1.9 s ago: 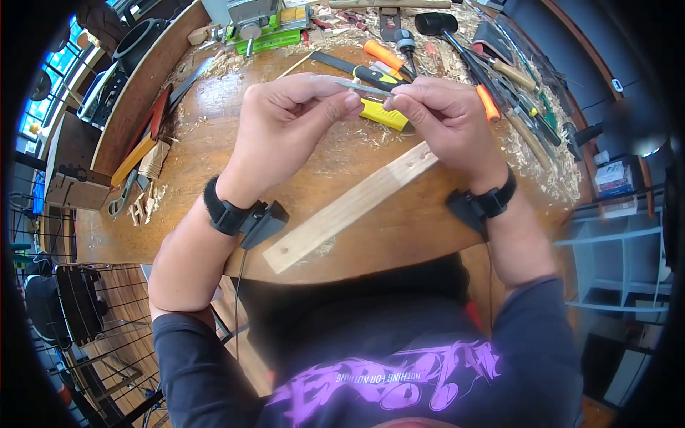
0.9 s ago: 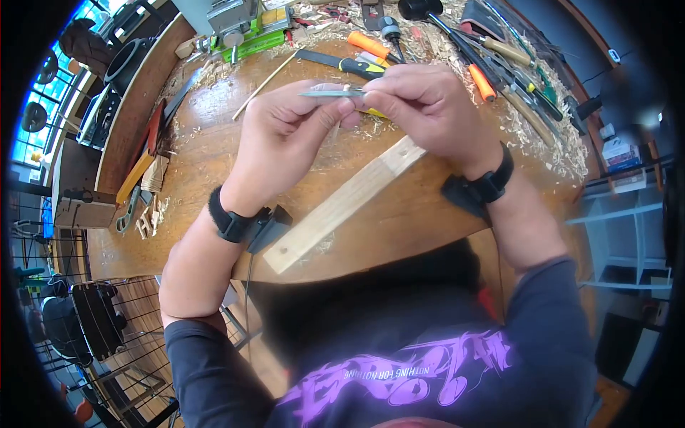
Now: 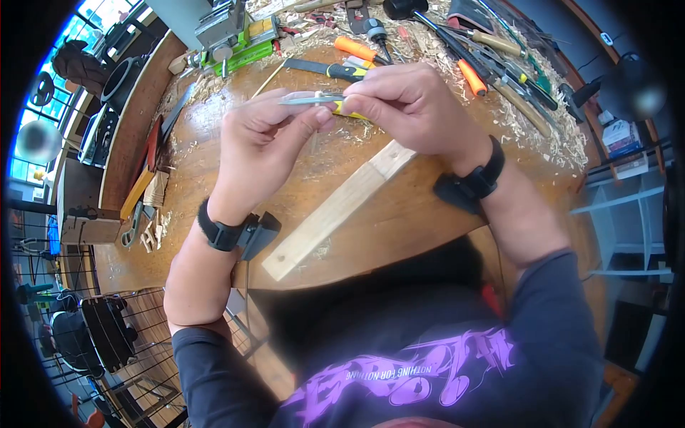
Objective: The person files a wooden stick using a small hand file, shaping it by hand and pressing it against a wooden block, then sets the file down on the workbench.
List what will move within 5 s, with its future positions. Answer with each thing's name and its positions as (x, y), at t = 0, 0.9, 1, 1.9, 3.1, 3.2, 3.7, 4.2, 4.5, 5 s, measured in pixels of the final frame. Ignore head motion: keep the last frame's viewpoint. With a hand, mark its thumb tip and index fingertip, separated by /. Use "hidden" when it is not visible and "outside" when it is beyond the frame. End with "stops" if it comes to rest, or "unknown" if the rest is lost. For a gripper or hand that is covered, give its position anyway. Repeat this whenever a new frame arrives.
small metal hand file: (326, 100) (357, 77) (354, 79) (331, 104) (324, 105) (337, 98) (327, 99) (343, 93) (333, 93) (335, 96)
short thin wooden stick: (318, 116) (307, 104) (306, 104) (332, 102) (319, 105) (309, 98) (319, 98) (313, 120) (317, 121) (324, 125)
left hand: (317, 113)/(325, 109) (305, 94)/(319, 77) (304, 93)/(319, 78) (326, 120)/(330, 109) (325, 118)/(316, 119) (320, 113)/(310, 115) (322, 114)/(318, 110) (320, 108)/(325, 101) (318, 104)/(330, 102) (317, 105)/(337, 109)
right hand: (354, 106)/(349, 103) (379, 85)/(375, 85) (376, 88)/(374, 88) (353, 110)/(351, 111) (349, 111)/(345, 111) (359, 105)/(356, 105) (352, 107)/(348, 104) (362, 104)/(359, 100) (358, 101)/(351, 100) (357, 102)/(352, 103)

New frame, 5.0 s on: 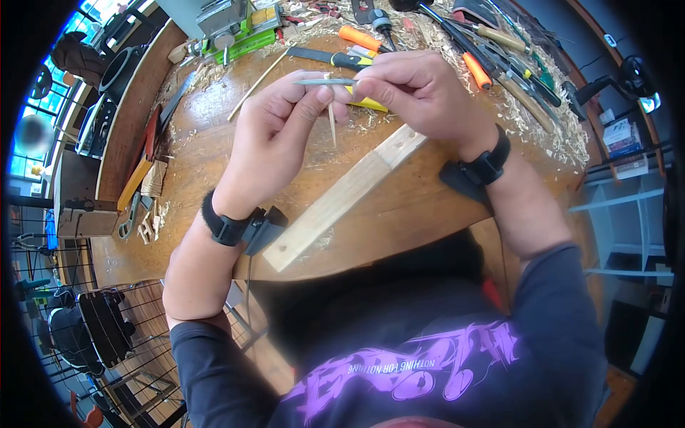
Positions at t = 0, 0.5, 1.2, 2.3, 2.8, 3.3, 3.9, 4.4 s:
small metal hand file: (342, 82) (355, 85) (353, 78) (345, 89) (349, 87) (354, 75) (340, 88) (349, 93)
left hand: (325, 90)/(345, 95) (323, 94)/(342, 112) (335, 98)/(348, 89) (330, 99)/(338, 99) (327, 94)/(340, 102) (314, 81)/(336, 89) (335, 93)/(348, 99) (336, 100)/(351, 102)
right hand: (365, 89)/(359, 89) (376, 92)/(372, 91) (377, 86)/(375, 82) (369, 94)/(365, 92) (373, 95)/(369, 93) (375, 82)/(370, 79) (365, 96)/(361, 96) (373, 99)/(367, 97)

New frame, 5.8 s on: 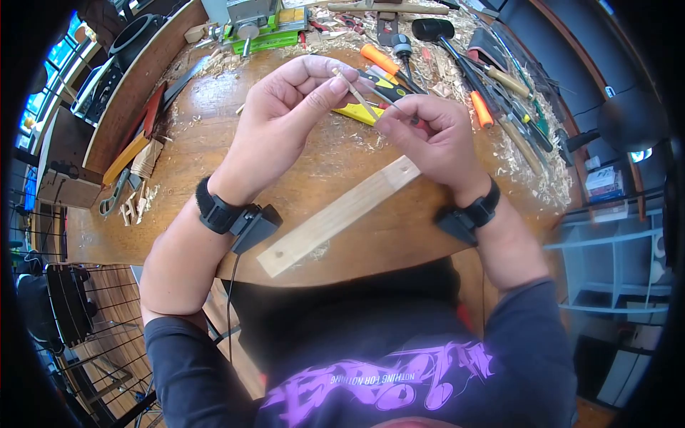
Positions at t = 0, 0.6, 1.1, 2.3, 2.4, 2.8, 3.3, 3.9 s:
small metal hand file: (385, 100) (393, 106) (393, 106) (398, 92) (392, 92) (384, 91) (381, 95) (374, 108)
short thin wooden stick: (358, 96) (355, 92) (357, 91) (344, 54) (356, 52) (349, 57) (347, 57) (333, 74)
left hand: (338, 83)/(356, 72) (347, 94)/(351, 77) (303, 55)/(310, 51) (333, 78)/(343, 76) (335, 79)/(345, 74) (345, 87)/(354, 80) (344, 91)/(344, 93) (356, 112)/(347, 103)
right hand: (380, 127)/(384, 123) (390, 106)/(393, 103) (392, 103)/(396, 99) (408, 96)/(409, 100) (403, 100)/(406, 101) (397, 101)/(400, 100) (398, 103)/(400, 103) (386, 116)/(388, 123)

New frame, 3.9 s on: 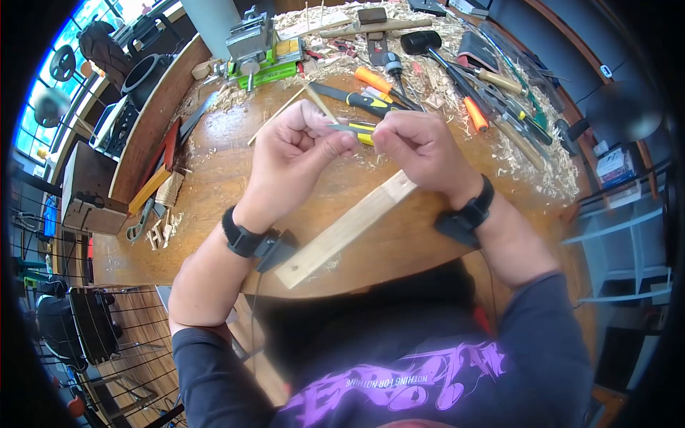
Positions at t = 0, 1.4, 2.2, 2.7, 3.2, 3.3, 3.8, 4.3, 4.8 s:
short thin wooden stick: (322, 107) (324, 106) (323, 95) (324, 92) (318, 96) (317, 96) (332, 105) (344, 99) (337, 99)
left hand: (346, 137)/(338, 131) (346, 137)/(336, 127) (341, 136)/(333, 124) (341, 134)/(332, 113) (339, 131)/(337, 111) (341, 132)/(338, 112) (349, 141)/(347, 128) (349, 140)/(351, 124) (350, 133)/(352, 126)
right hand: (375, 136)/(379, 143) (368, 141)/(370, 150) (369, 136)/(369, 143) (372, 130)/(370, 141) (370, 136)/(371, 145) (369, 134)/(368, 141) (369, 136)/(368, 141) (372, 129)/(369, 135) (374, 129)/(372, 130)

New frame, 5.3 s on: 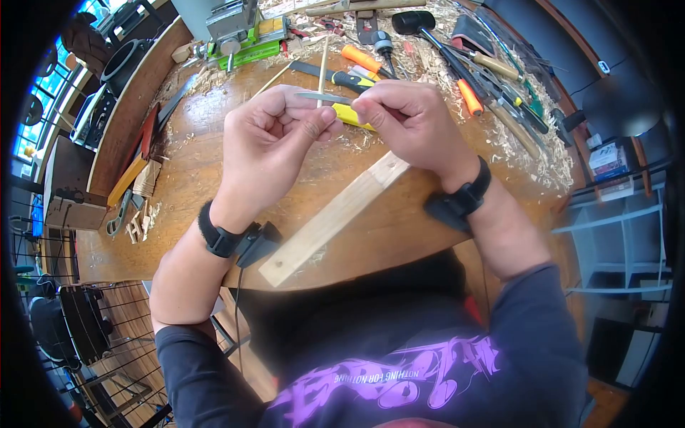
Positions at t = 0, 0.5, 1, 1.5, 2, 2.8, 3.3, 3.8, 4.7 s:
small metal hand file: (340, 100) (334, 111) (346, 109) (337, 117) (350, 118) (357, 115) (356, 117) (346, 117) (358, 99)
short thin wooden stick: (322, 74) (321, 82) (333, 81) (310, 89) (321, 85) (324, 85) (323, 87) (334, 89) (342, 69)
left hand: (328, 115)/(328, 110) (332, 120)/(330, 110) (329, 116)/(329, 106) (337, 126)/(340, 100) (337, 129)/(342, 99) (339, 130)/(346, 101) (342, 131)/(351, 104) (342, 134)/(356, 108) (330, 103)/(356, 84)
right hand: (358, 105)/(356, 106) (357, 117)/(353, 114) (364, 115)/(364, 116) (360, 122)/(363, 122) (369, 122)/(372, 121) (372, 118)/(374, 116) (371, 120)/(374, 118) (365, 121)/(369, 119) (376, 105)/(379, 106)

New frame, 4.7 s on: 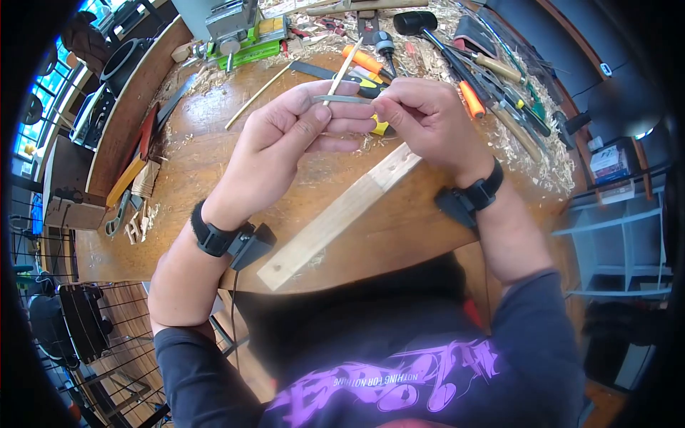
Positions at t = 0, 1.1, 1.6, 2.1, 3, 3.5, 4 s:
small metal hand file: (359, 101) (363, 92) (361, 96) (353, 107) (347, 113) (341, 120) (354, 109)
short thin wooden stick: (342, 71) (335, 68) (333, 69) (308, 75) (334, 73) (327, 82) (331, 74)
left hand: (329, 105)/(356, 85) (326, 103)/(340, 85) (324, 105)/(334, 93) (324, 110)/(328, 96) (328, 121)/(333, 106) (338, 128)/(340, 114) (329, 121)/(334, 108)
right hand: (377, 107)/(379, 109) (375, 99)/(381, 103) (374, 103)/(379, 104) (369, 115)/(370, 115) (366, 118)/(366, 119) (359, 125)/(363, 124) (371, 114)/(376, 113)

